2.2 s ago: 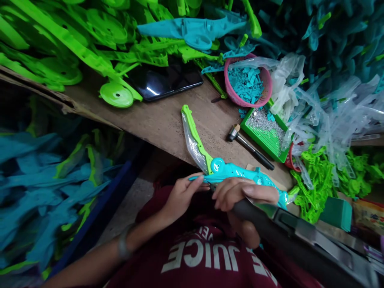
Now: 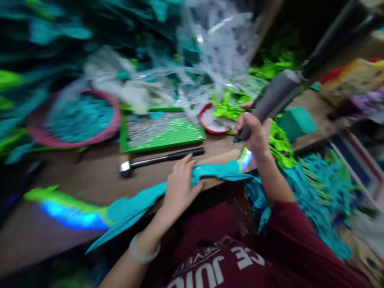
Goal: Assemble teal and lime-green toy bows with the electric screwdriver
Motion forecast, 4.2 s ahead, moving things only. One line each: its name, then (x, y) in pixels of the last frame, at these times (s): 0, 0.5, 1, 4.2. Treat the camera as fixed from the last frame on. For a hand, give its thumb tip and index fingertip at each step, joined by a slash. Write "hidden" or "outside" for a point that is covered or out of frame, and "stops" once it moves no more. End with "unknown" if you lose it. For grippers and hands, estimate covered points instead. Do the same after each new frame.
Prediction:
teal and lime-green toy bow: (177, 182) (193, 176) (195, 181) (171, 194)
small black-handled mallet: (159, 160) (159, 160) (151, 159) (113, 176)
left hand: (204, 178)/(202, 162) (209, 180)/(206, 166) (195, 188)/(193, 180) (115, 262)/(105, 266)

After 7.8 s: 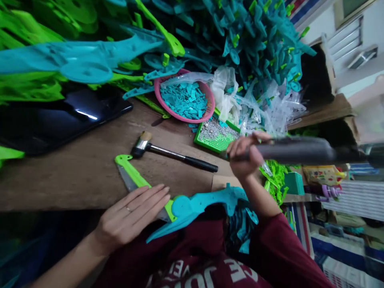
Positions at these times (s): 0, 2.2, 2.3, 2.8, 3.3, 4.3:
teal and lime-green toy bow: (228, 198) (227, 199) (227, 197) (228, 199) (229, 199) (219, 197)
grey electric screwdriver: (285, 150) (276, 143) (274, 134) (256, 127) (254, 126) hidden
left hand: (154, 208)/(173, 199) (152, 213)/(168, 204) (153, 212)/(169, 203) (157, 208)/(171, 203) (161, 212)/(176, 202) (171, 214)/(180, 200)
right hand: (247, 153)/(234, 155) (231, 143)/(231, 135) (244, 134)/(245, 127) (241, 123)/(244, 123) (240, 122)/(244, 122) unknown

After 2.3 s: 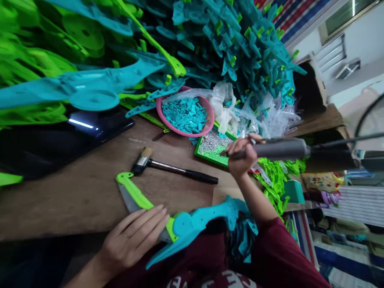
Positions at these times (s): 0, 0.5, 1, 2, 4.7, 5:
teal and lime-green toy bow: (229, 210) (230, 211) (230, 211) (221, 210) (175, 205) (175, 205)
grey electric screwdriver: (273, 150) (255, 140) (253, 138) hidden hidden (272, 171)
green tray of screws: (214, 147) (214, 147) (214, 147) (214, 147) hidden (233, 163)
left hand: (154, 233)/(170, 221) (157, 227)/(172, 220) (162, 232)/(177, 219) (173, 233)/(181, 217) unknown
right hand: (244, 149)/(245, 141) (240, 136)/(243, 135) (240, 135)/(243, 134) unknown

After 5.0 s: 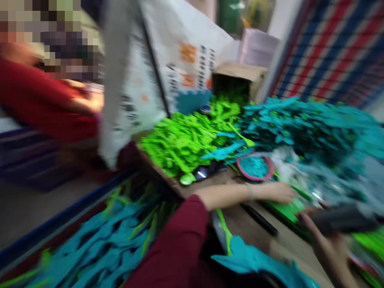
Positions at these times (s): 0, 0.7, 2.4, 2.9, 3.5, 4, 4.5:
teal and lime-green toy bow: (288, 274) (300, 278) (253, 267) (250, 258) (245, 247) (284, 281) (289, 280)
grey electric screwdriver: (336, 219) (325, 192) hidden hidden hidden (379, 220) (379, 220)
small black-handled mallet: (255, 216) (255, 216) (255, 216) (255, 216) (239, 204) (227, 202) (245, 194)
left hand: (299, 195)/(299, 204) (219, 245)/(236, 239) (234, 269)/(242, 255) unknown
right hand: (296, 206)/(310, 198) (300, 183)/(306, 182) unknown

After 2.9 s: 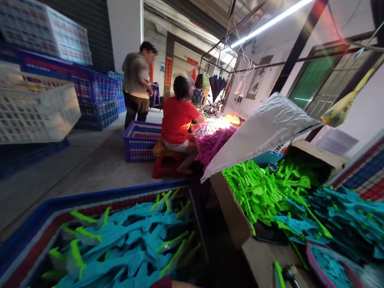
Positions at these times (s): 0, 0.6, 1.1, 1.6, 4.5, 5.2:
small black-handled mallet: (294, 280) outside outside outside hidden hidden

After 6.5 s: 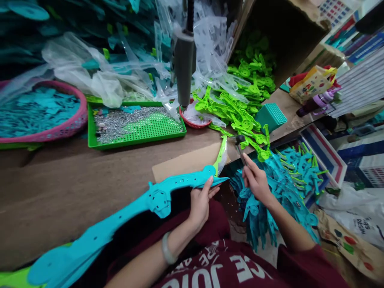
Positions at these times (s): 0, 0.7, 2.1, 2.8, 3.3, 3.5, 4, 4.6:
teal and lime-green toy bow: (158, 198) (165, 196) (147, 187) (145, 191) (143, 191) (144, 190) (139, 193) (141, 193)
small black-handled mallet: (244, 160) (178, 185) (119, 169) stops
left hand: (214, 177)/(213, 176) (211, 177)/(209, 183) (167, 180)/(164, 172) (167, 183)/(164, 172) (167, 184)/(164, 174) (166, 184)/(163, 175) stops
right hand: (242, 168)/(238, 156) (192, 191)/(169, 186) (198, 121)/(200, 122) (198, 115)/(194, 116) (189, 149)/(191, 149) (185, 172)/(187, 174) (180, 170)/(182, 173) (178, 170)/(183, 174)

